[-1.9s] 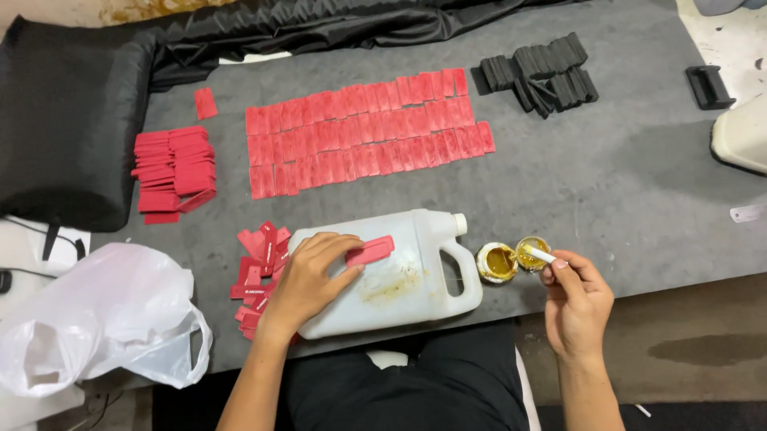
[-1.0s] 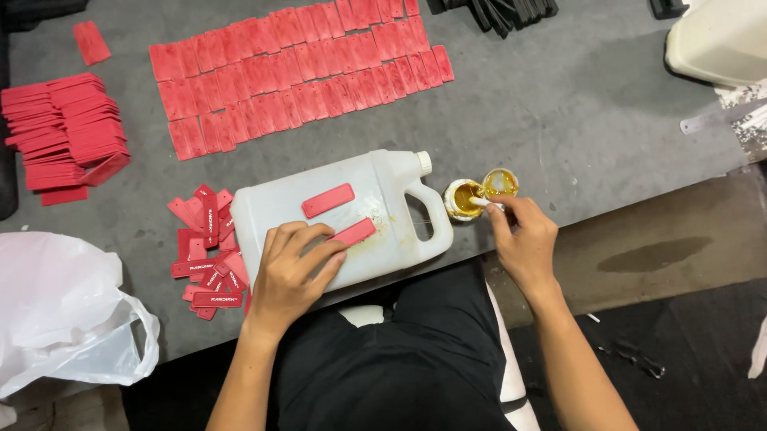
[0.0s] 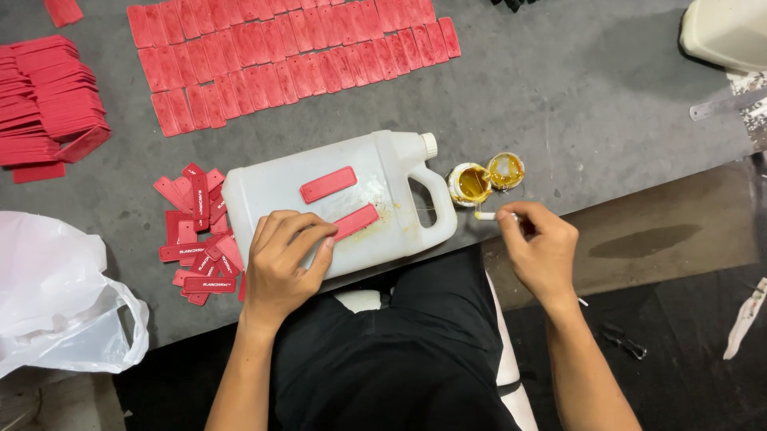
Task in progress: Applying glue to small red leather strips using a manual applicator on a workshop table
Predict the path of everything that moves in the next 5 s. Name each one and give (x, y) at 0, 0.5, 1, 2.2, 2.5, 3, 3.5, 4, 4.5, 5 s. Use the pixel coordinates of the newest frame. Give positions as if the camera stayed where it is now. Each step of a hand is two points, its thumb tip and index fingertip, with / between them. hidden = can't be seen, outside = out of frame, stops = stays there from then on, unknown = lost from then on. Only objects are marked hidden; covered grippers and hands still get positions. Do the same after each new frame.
white glue applicator stick: (493, 217) (436, 219) (360, 224) (318, 235) (320, 238) (317, 228) (318, 228) (328, 237) (321, 235) (364, 224)
left hand: (330, 234)/(335, 231) (319, 243)/(322, 239) (317, 243)/(319, 239) (287, 237)/(297, 229) stops
right hand: (502, 214)/(501, 213) (451, 221)/(450, 209) (368, 233)/(363, 229) (330, 240)/(323, 239) (331, 240)/(325, 241) (330, 228)/(321, 230) (332, 230)/(323, 232) (338, 243)/(331, 242) (334, 241)/(324, 240) (378, 229)/(369, 228)

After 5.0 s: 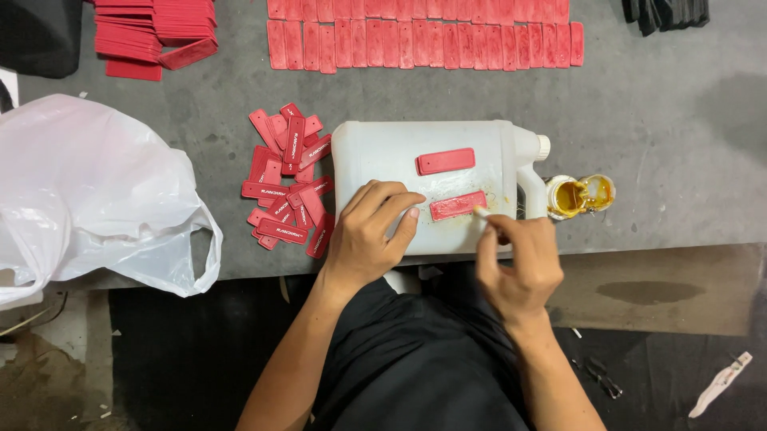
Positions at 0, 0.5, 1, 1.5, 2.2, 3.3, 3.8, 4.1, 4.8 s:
white glue applicator stick: (483, 213) (584, 200) (623, 209) outside (601, 249) (480, 199) (492, 199) (495, 207) (483, 204)
right hand: (495, 221)/(489, 218) (597, 203)/(599, 198) (640, 208)/(636, 209) outside (612, 253)/(616, 249) (493, 201)/(487, 199) (504, 204)/(499, 204) (509, 214)/(502, 215) (494, 212)/(490, 209)

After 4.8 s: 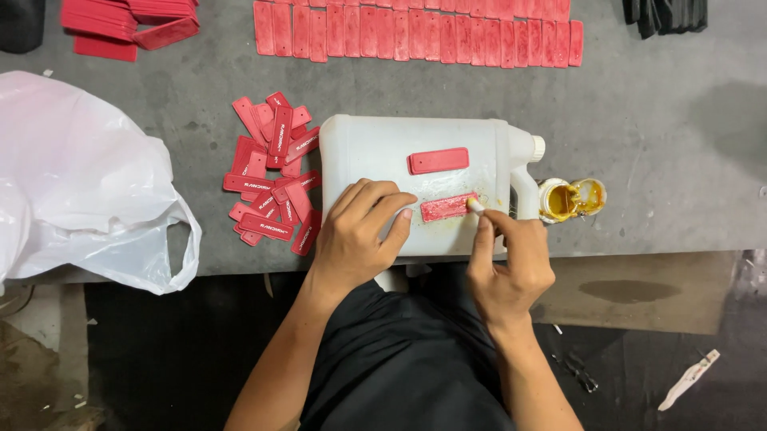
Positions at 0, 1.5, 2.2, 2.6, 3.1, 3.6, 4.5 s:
white glue applicator stick: (477, 207) (455, 218) (484, 211) (434, 252) (525, 244) (535, 236) (626, 183)
red leather strip: (449, 207) (449, 207) (449, 207) (449, 207) (450, 209) (456, 216) (621, 87)
left hand: (407, 204)/(414, 201) (401, 207)/(411, 190) (402, 206)/(414, 190) (407, 207)/(416, 193) (427, 228)/(423, 219) (431, 233)/(429, 218) (590, 71)/(612, 44)
right hand: (488, 216)/(484, 212) (467, 223)/(462, 221) (493, 217)/(488, 217) (443, 257)/(437, 258) (541, 249)/(539, 244) (552, 242)/(550, 238) (646, 191)/(646, 184)

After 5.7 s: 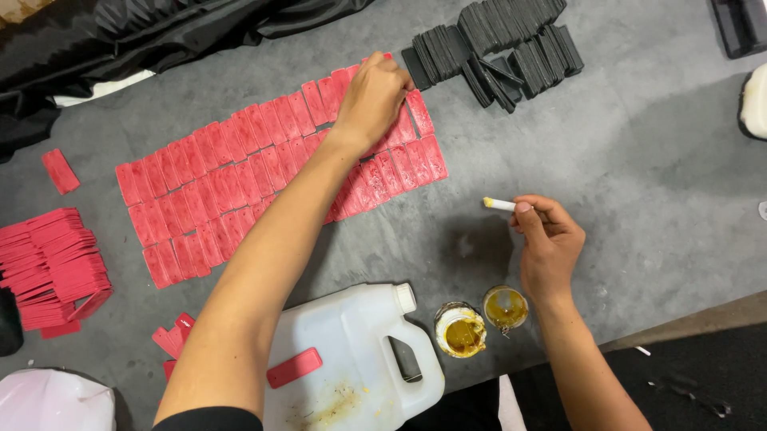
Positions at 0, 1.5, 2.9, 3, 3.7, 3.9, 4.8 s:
white glue applicator stick: (502, 205) (466, 368) (467, 335) (476, 345) outside outside outside
red leather strip: (295, 368) (290, 364) (331, 400) (330, 403) (324, 411) (324, 411) outside
left hand: (393, 88)/(403, 94) (263, 393)/(250, 391) outside outside outside outside outside
right hand: (522, 204)/(517, 202) (486, 373)/(486, 360) (473, 330)/(476, 331) (494, 342)/(493, 343) outside outside outside

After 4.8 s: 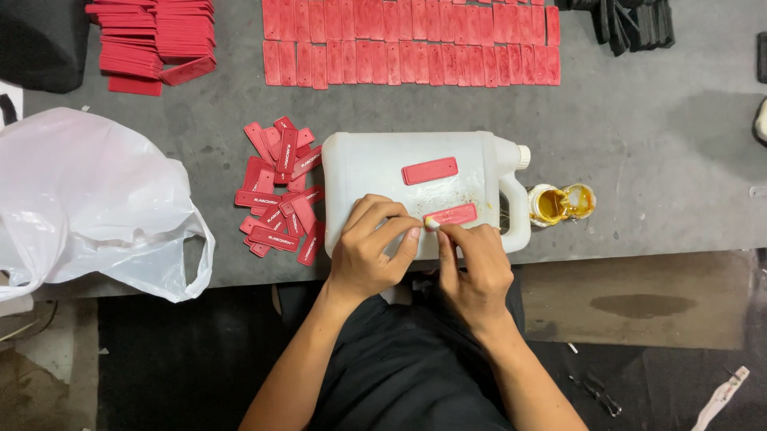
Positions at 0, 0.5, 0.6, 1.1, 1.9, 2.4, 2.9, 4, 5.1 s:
white glue applicator stick: (436, 225) (447, 218) (446, 213) (436, 231) (444, 226) (446, 231) (483, 209) (481, 210) (445, 220)
left hand: (415, 224)/(419, 229) (401, 219)/(408, 224) (401, 219)/(408, 224) (399, 219)/(406, 224) (400, 218)/(408, 223) (401, 218)/(408, 223) (402, 217)/(409, 223) stops
right hand: (440, 227)/(436, 228) (454, 215)/(452, 217) (459, 213)/(454, 213) (447, 232)/(443, 233) (456, 231)/(451, 231) (451, 234)/(449, 234) (494, 209)/(490, 208) (492, 210)/(487, 211) (452, 224)/(448, 223)

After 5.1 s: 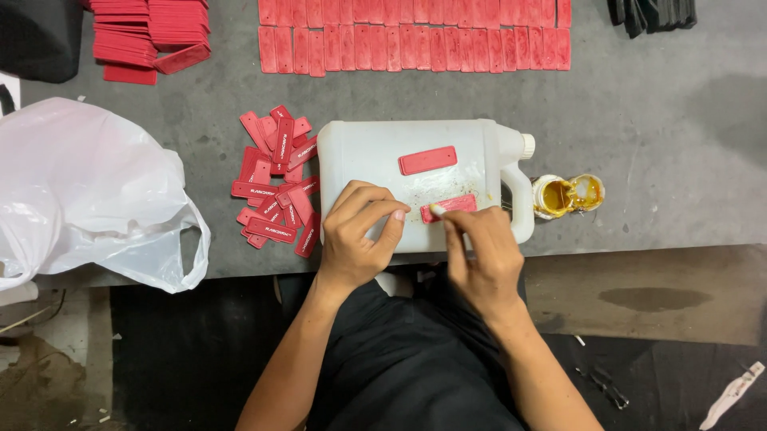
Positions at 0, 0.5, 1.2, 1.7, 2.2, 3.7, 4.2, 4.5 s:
white glue applicator stick: (441, 212) (524, 207) (586, 195) (578, 239) (578, 230) (468, 216) (484, 202) (481, 214)
left hand: (399, 204)/(408, 212) (397, 206)/(407, 212) (402, 201)/(402, 216) (400, 205)/(398, 217) stops
right hand: (448, 216)/(443, 215) (542, 211)/(539, 209) (596, 194)/(600, 195) (592, 236)/(590, 235) (605, 239)/(607, 233) (474, 224)/(470, 222) (493, 208)/(490, 206) (491, 223)/(484, 224)

